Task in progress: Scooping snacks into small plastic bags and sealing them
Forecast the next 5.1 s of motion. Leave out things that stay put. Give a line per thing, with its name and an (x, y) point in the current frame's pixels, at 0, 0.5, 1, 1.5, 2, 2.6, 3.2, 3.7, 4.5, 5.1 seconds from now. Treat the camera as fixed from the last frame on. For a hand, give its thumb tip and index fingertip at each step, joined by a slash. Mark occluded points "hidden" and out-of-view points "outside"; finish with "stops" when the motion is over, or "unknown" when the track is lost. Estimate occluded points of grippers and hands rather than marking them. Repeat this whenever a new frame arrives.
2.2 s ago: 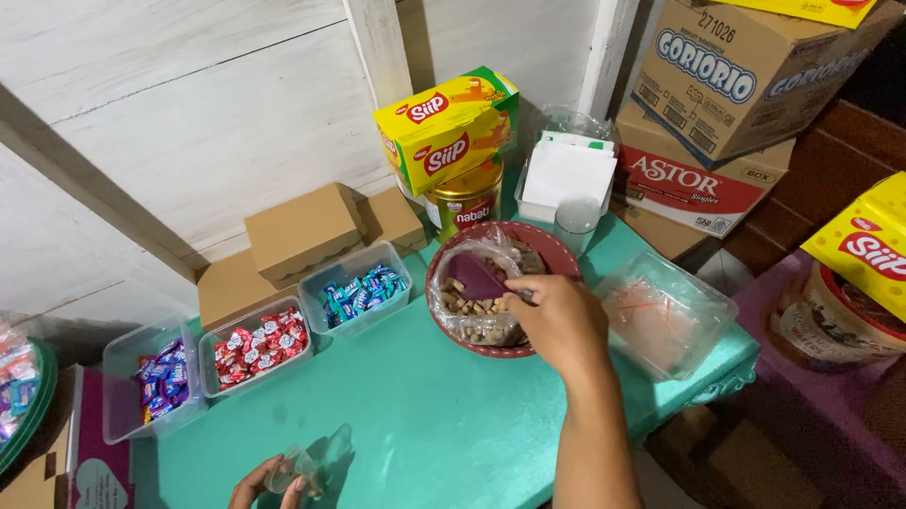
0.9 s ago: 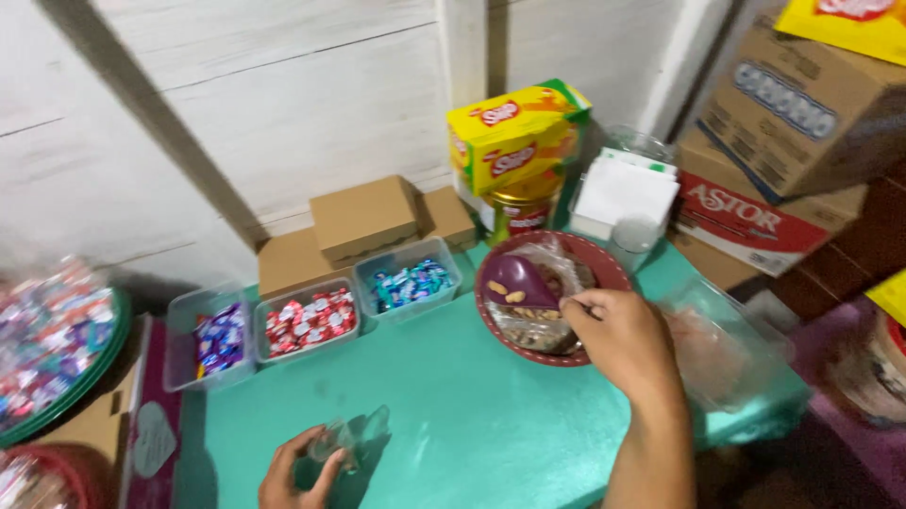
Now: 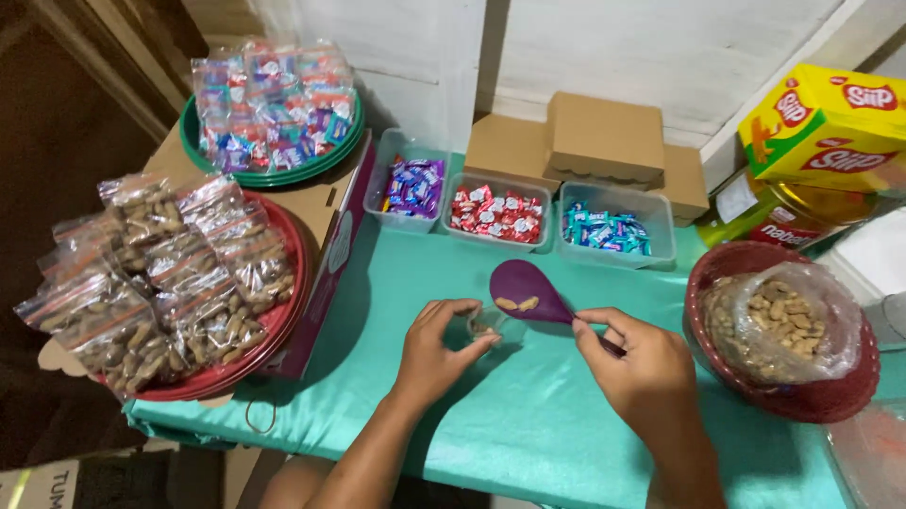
purple plastic spoon: (535, 297) (521, 310) (571, 286) (781, 283) (831, 356) (827, 340) (821, 324) (827, 331) (843, 316) (616, 286)
left hand: (497, 341)/(482, 306) (493, 338)/(478, 307) (492, 338)/(479, 309) (481, 338)/(472, 308) (479, 332)/(470, 306) (479, 339)/(469, 311) (483, 341)/(473, 312) (480, 344)/(469, 315) (485, 343)/(476, 316) (495, 347)/(481, 314)
right hand: (580, 330)/(578, 325) (557, 338)/(559, 323) (614, 327)/(608, 309) (846, 332)/(812, 315) (880, 384)/(848, 381) (876, 375)/(843, 367) (865, 363)/(841, 351) (874, 365)/(840, 353) (896, 361)/(865, 362) (662, 321)/(656, 321)

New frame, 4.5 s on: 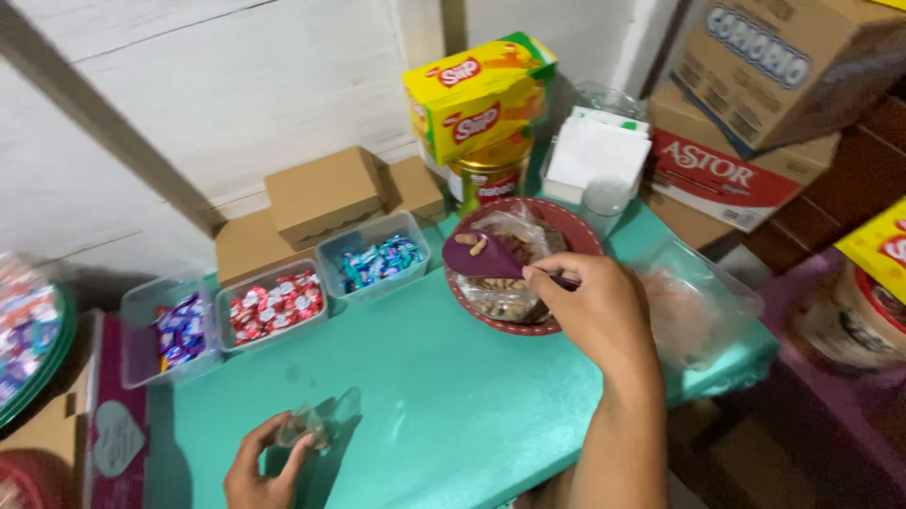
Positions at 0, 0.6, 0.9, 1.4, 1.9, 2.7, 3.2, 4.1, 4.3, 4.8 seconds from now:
purple plastic spoon: (490, 259) (348, 330) (314, 369) (282, 407) (292, 386) (498, 239) (517, 272) (515, 261) (515, 259) (500, 257)
small clear zip bag: (309, 430) (301, 425) (296, 428) (286, 426) (285, 424) (302, 425) (302, 431) (303, 432) (305, 431) (312, 428)
right hand: (529, 273)/(528, 280) (391, 338)/(397, 337) (358, 375)/(365, 366) (323, 414)/(319, 400) (335, 395)/(331, 380) (542, 270)/(538, 263) (553, 277)/(550, 297) (550, 275)/(545, 279) (552, 272)/(548, 282) (537, 270)/(546, 298)

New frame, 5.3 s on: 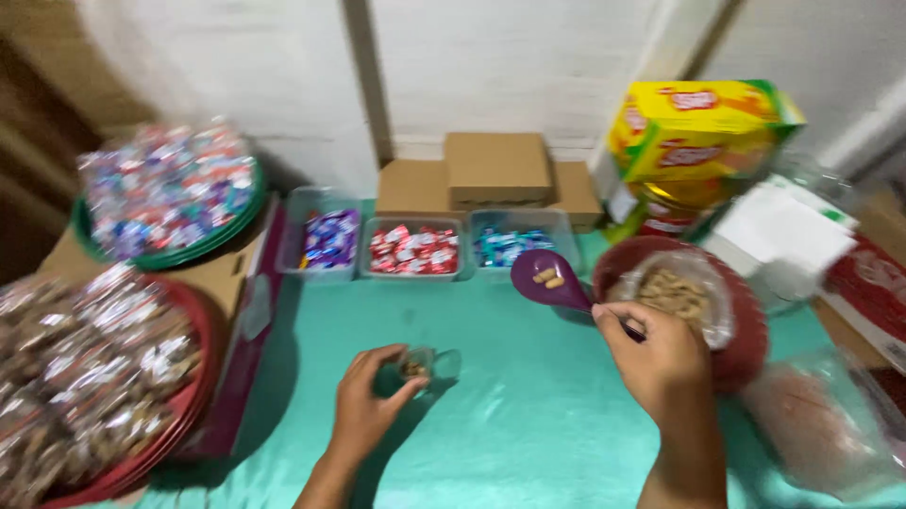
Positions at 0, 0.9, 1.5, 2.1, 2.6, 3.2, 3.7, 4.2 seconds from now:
purple plastic spoon: (555, 283) (421, 339) (424, 339) (518, 296) (716, 289) (690, 316) (723, 303) (696, 313)
small clear zip bag: (419, 368) (402, 361) (401, 361) (409, 361) (398, 366) (383, 368) (379, 368) (372, 366)
left hand: (425, 383)/(405, 351) (416, 374)/(392, 344) (414, 374)/(393, 344) (411, 375)/(396, 347) (401, 373)/(388, 348) (384, 376)/(370, 349) (378, 373)/(365, 347) (370, 374)/(360, 345)
right hand: (599, 313)/(596, 317) (461, 363)/(461, 348) (464, 364)/(463, 347) (558, 329)/(558, 310) (753, 335)/(750, 313) (722, 345)/(705, 337) (754, 341)/(742, 320) (732, 346)/(716, 332)

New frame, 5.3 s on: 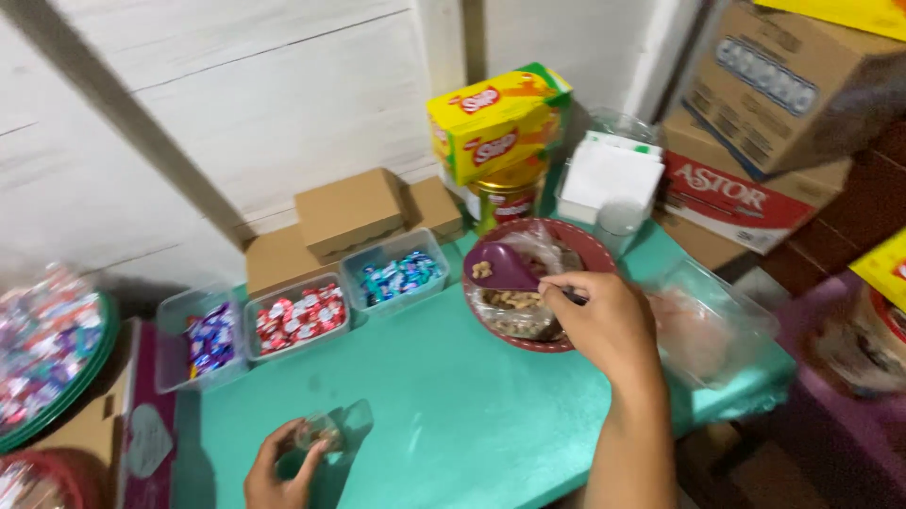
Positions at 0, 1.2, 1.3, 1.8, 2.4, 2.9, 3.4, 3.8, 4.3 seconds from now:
purple plastic spoon: (505, 270) (314, 401) (314, 405) (313, 419) (290, 418) (388, 312) (521, 263) (528, 281) (525, 294)
small clear zip bag: (321, 436) (301, 441) (300, 442) (304, 444) (297, 443) (299, 442) (295, 447) stops
left hand: (324, 441)/(302, 422) (314, 447)/(289, 424) (312, 447)/(290, 423) (333, 447)/(302, 426) (307, 434)/(294, 430) (286, 425)/(281, 448) (293, 433)/(281, 427) (301, 433)/(288, 432) (302, 435)/(287, 433)
right hand: (547, 289)/(540, 287) (352, 412)/(354, 398) (351, 416)/(350, 401) (345, 431)/(344, 411) (331, 433)/(326, 414) (434, 336)/(430, 316) (562, 289)/(557, 277) (573, 292)/(564, 295) (561, 307)/(552, 304)

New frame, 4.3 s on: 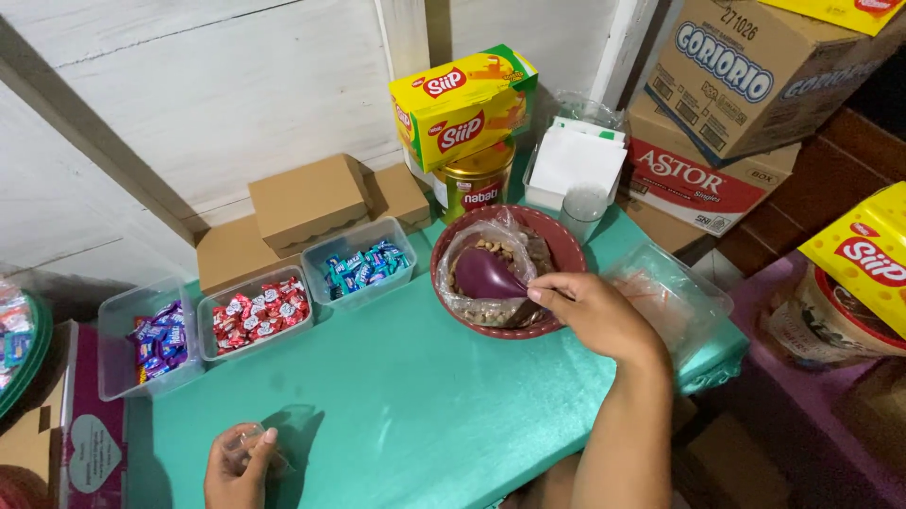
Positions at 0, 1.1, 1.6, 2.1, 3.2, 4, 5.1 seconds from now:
purple plastic spoon: (495, 279) (497, 296) (505, 288) (507, 287) (521, 247) (513, 247) (511, 247)
right hand: (531, 290)/(522, 288) (530, 307)/(525, 303) (534, 293)/(530, 288) (536, 289)/(536, 285) (546, 276)/(543, 252) (536, 273)/(533, 257) (536, 273)/(536, 258)

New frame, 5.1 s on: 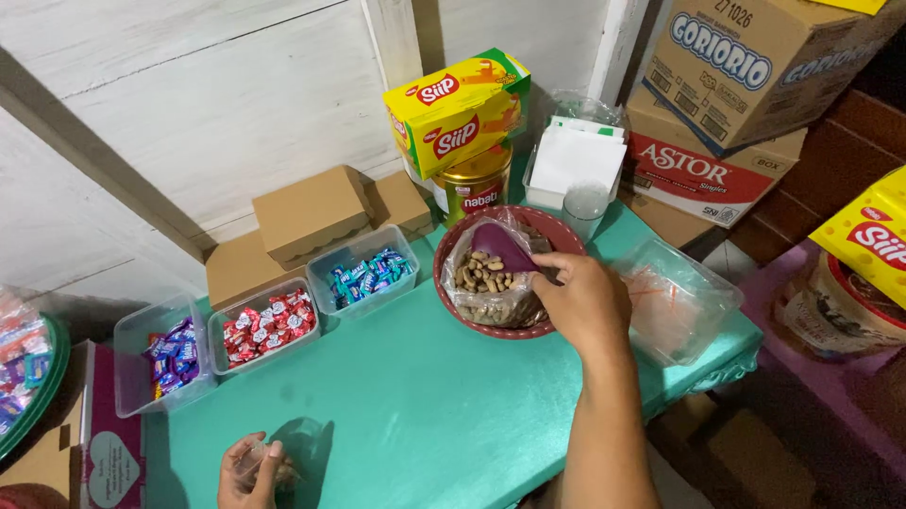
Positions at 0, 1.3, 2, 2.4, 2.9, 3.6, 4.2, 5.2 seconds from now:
purple plastic spoon: (507, 249) (491, 263) (371, 306) (268, 415) (245, 450) (392, 289) (487, 249) (500, 264)
small clear zip bag: (269, 465) (276, 466) (281, 460) (265, 462) (254, 467) (294, 439) stops
left hand: (277, 441)/(261, 438) (288, 446)/(277, 437) (308, 452)/(282, 438) (292, 452)/(268, 439) (283, 450)/(252, 471) (299, 454)/(280, 417) (288, 447)/(271, 422) (296, 450)/(277, 426)
right hand: (532, 274)/(532, 259) (522, 281)/(518, 275) (414, 330)/(419, 320) (314, 428)/(309, 414) (291, 454)/(275, 439) (436, 315)/(433, 297) (528, 275)/(523, 268) (533, 280)/(540, 272)

